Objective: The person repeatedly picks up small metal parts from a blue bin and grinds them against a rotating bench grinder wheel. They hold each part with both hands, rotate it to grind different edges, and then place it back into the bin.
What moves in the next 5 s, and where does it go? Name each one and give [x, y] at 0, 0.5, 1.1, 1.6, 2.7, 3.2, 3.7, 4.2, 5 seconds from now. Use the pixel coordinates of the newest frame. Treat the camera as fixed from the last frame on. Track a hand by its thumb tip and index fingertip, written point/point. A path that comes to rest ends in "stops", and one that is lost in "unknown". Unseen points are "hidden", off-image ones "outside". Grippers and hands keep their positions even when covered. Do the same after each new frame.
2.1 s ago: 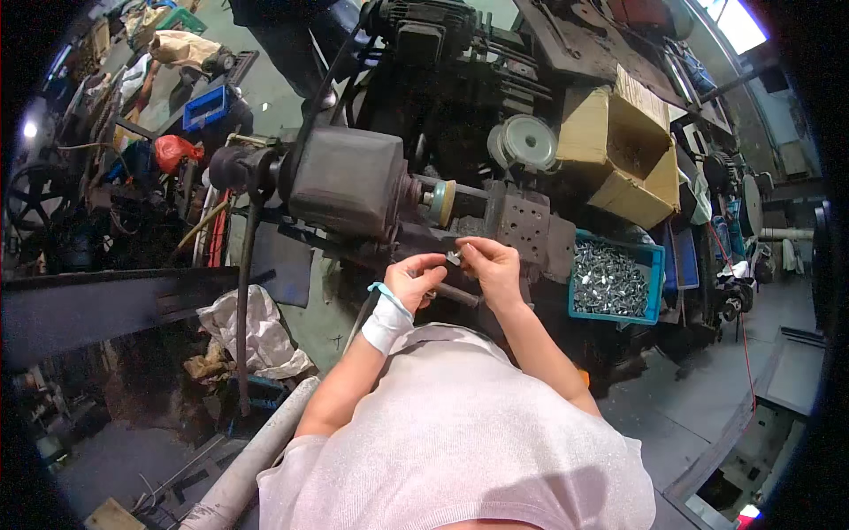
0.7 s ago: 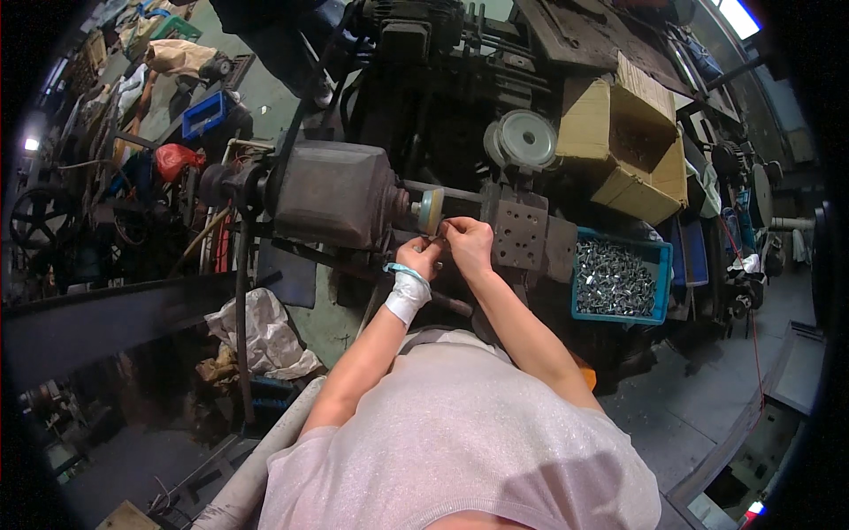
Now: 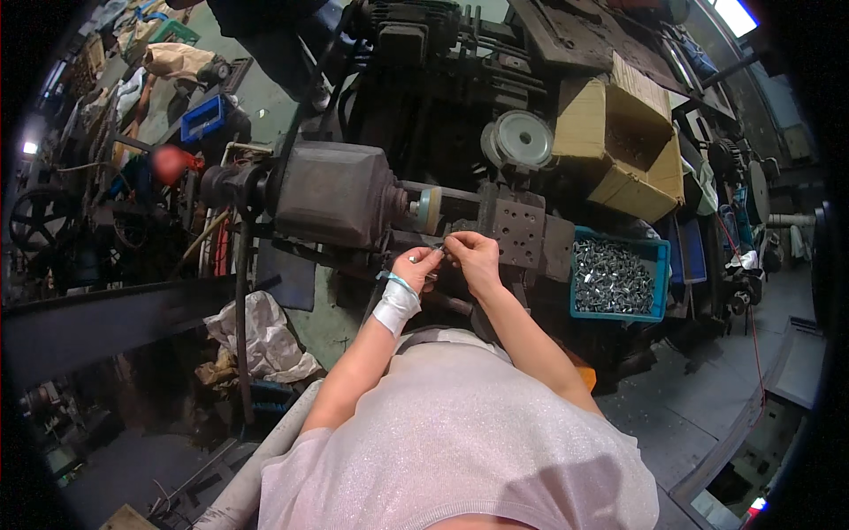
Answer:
small metal parts: [440, 248] [436, 235] [429, 257] [441, 256] [436, 237] [440, 249] [434, 237] [449, 258] [424, 276]
left hand: [437, 250]/[438, 257] [437, 240]/[434, 243] [419, 242]/[429, 252] [437, 262]/[439, 265] [439, 241]/[440, 250] [434, 247]/[437, 256] [435, 243]/[434, 250] [439, 272]/[440, 278] [353, 287]/[360, 285]
right hand: [449, 240]/[447, 238] [444, 225]/[443, 225] [441, 252]/[440, 252] [450, 250]/[451, 247] [445, 227]/[443, 227] [447, 239]/[445, 234] [442, 224]/[442, 224] [460, 246]/[455, 243] [480, 241]/[475, 253]

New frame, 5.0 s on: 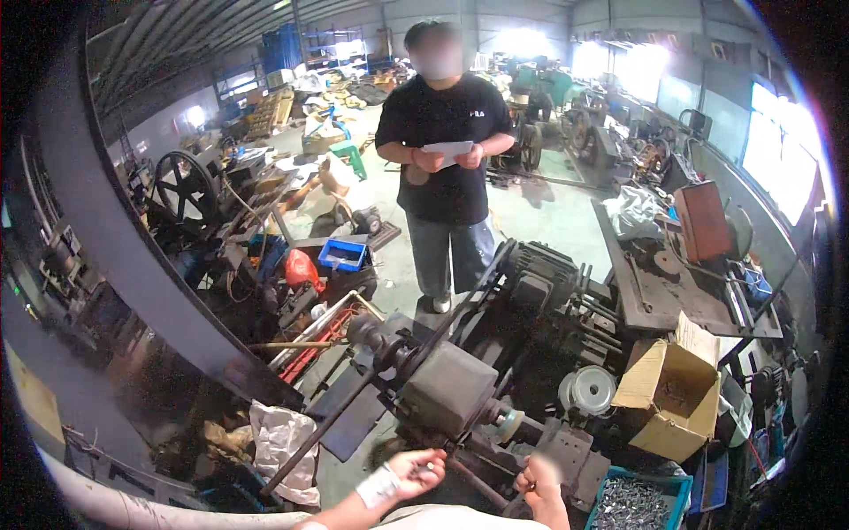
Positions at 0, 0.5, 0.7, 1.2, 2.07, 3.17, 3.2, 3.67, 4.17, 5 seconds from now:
small metal parts: [484, 468] [469, 471] [469, 475] [480, 478] [494, 473] [501, 446] stops
left hand: [433, 453]/[439, 454] [463, 465]/[475, 463] [469, 462]/[479, 462] [480, 469]/[485, 474] [493, 478]/[491, 478] [500, 451]/[495, 459] [500, 450]/[495, 458] [503, 448]/[498, 454] [500, 450]/[501, 460] [505, 446]/[501, 452]
right hand: [536, 455]/[528, 463] [477, 478]/[482, 468] [476, 481]/[482, 470] [483, 479]/[486, 473] [504, 469]/[502, 469] [510, 441]/[509, 443] [510, 440]/[509, 442] [512, 438]/[512, 439] [513, 448]/[511, 445] [513, 439]/[512, 439]

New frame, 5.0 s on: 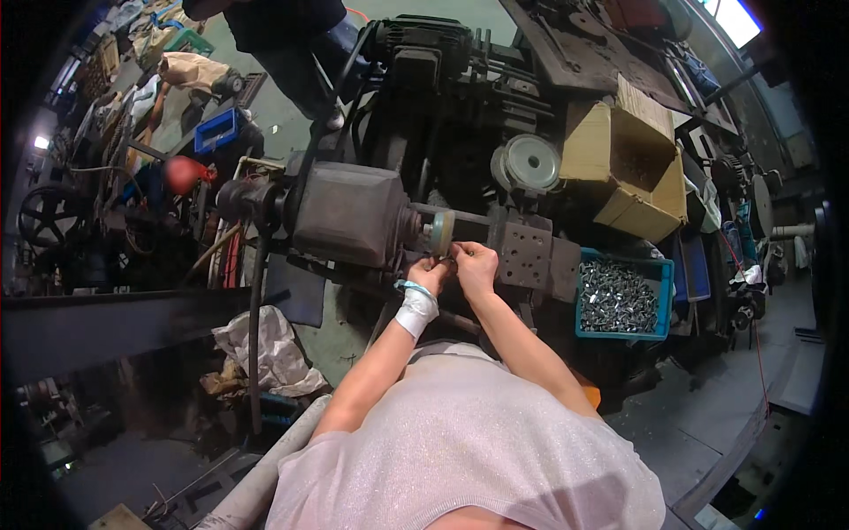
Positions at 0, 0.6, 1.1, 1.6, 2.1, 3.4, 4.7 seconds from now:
small metal parts: [447, 257] [433, 295] [445, 294] [446, 281] [451, 273] [452, 269] [477, 293]
left hand: [449, 258]/[446, 268] [432, 275]/[445, 270] [439, 286]/[449, 281] [444, 294]/[442, 293] [447, 277]/[448, 281] [444, 269]/[448, 276] [427, 265]/[446, 273]
right hand: [455, 246]/[455, 246] [443, 296]/[444, 286] [451, 288]/[454, 283] [455, 281]/[457, 281] [457, 265]/[455, 267] [459, 258]/[457, 257] [471, 265]/[469, 269]

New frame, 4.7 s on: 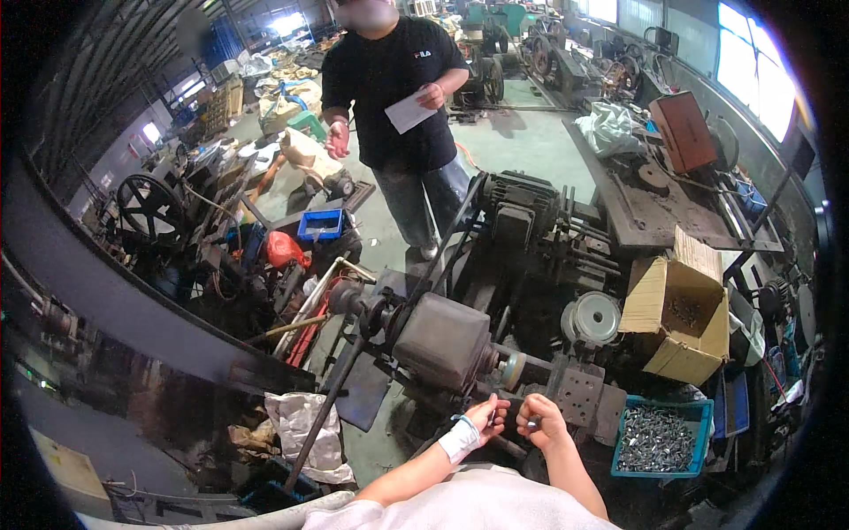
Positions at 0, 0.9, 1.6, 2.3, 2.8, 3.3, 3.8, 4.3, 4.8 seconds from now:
small metal parts: [531, 424] [515, 416] [516, 416] [517, 416] [515, 414] [515, 416] [512, 401] [509, 392] [511, 394]
left hand: [494, 396]/[507, 405] [507, 418]/[510, 414] [511, 420]/[510, 416] [512, 419]/[510, 416] [512, 419]/[510, 416] [513, 420]/[510, 417] [510, 405]/[508, 413] [510, 396]/[509, 403] [510, 396]/[509, 405]
right hand: [531, 400]/[528, 403] [517, 418]/[523, 415] [515, 416]/[521, 415] [519, 411]/[520, 410] [520, 410]/[520, 410] [520, 409]/[520, 409] [519, 396]/[520, 396] [518, 387]/[520, 387] [519, 388]/[521, 388]

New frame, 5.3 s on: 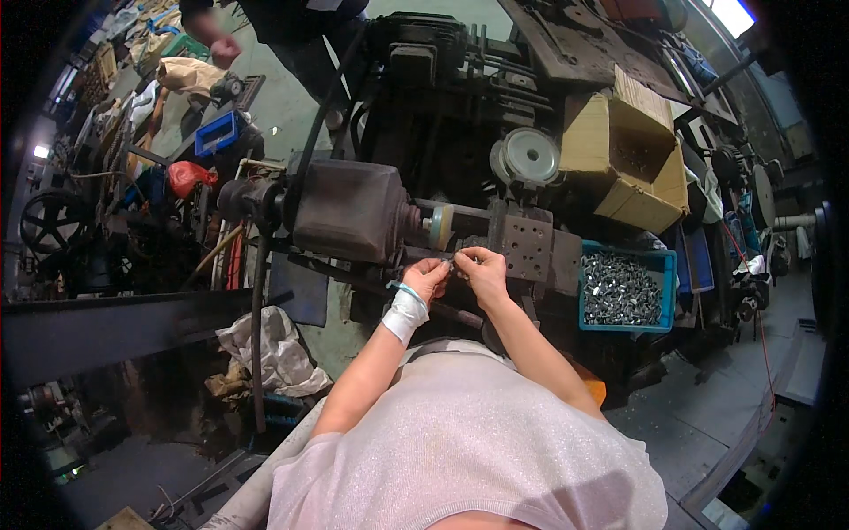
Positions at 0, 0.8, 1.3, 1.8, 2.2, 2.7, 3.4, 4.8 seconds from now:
small metal parts: [451, 262] [453, 253] [437, 292] [445, 291] [453, 277] [448, 254] [451, 261] [642, 167]
left hand: [446, 264]/[447, 270] [448, 259]/[448, 269] [425, 263]/[445, 279] [430, 262]/[456, 273] [450, 279]/[453, 276] [447, 257]/[449, 263] [441, 263]/[450, 271] [434, 282]/[440, 286]
right hand: [457, 256]/[456, 255] [460, 249]/[459, 247] [445, 290]/[444, 280] [450, 283]/[448, 280] [462, 264]/[459, 267] [457, 243]/[456, 245] [461, 255]/[456, 253] [669, 164]/[653, 171]

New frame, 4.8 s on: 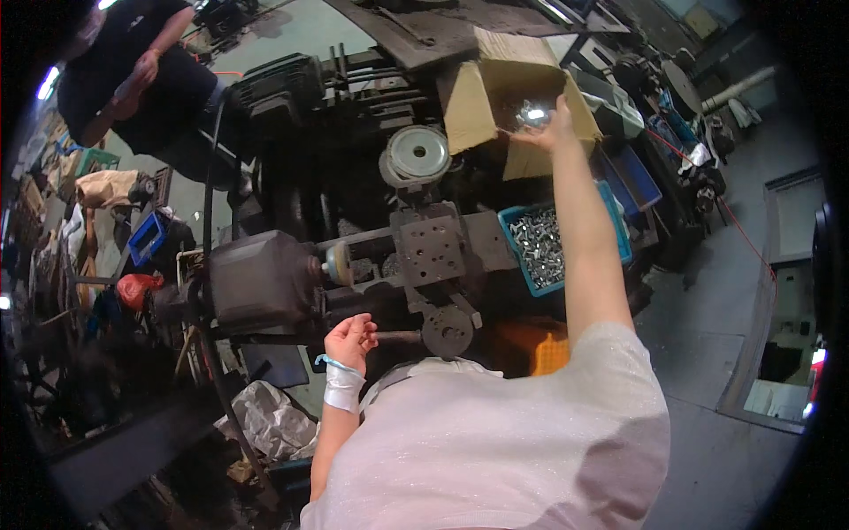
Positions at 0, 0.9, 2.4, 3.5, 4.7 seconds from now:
handful of small metal parts: hidden hidden [575, 234] [580, 231] [368, 352]
left hand: [359, 317]/[368, 317] [363, 330]/[370, 330] [361, 320]/[369, 319] [371, 317]/[381, 318] [369, 305]/[389, 300]
right hand: [559, 100]/[547, 114] [571, 238]/[588, 216] [590, 226]/[578, 223] [589, 215]/[581, 218] [366, 354]/[364, 349]

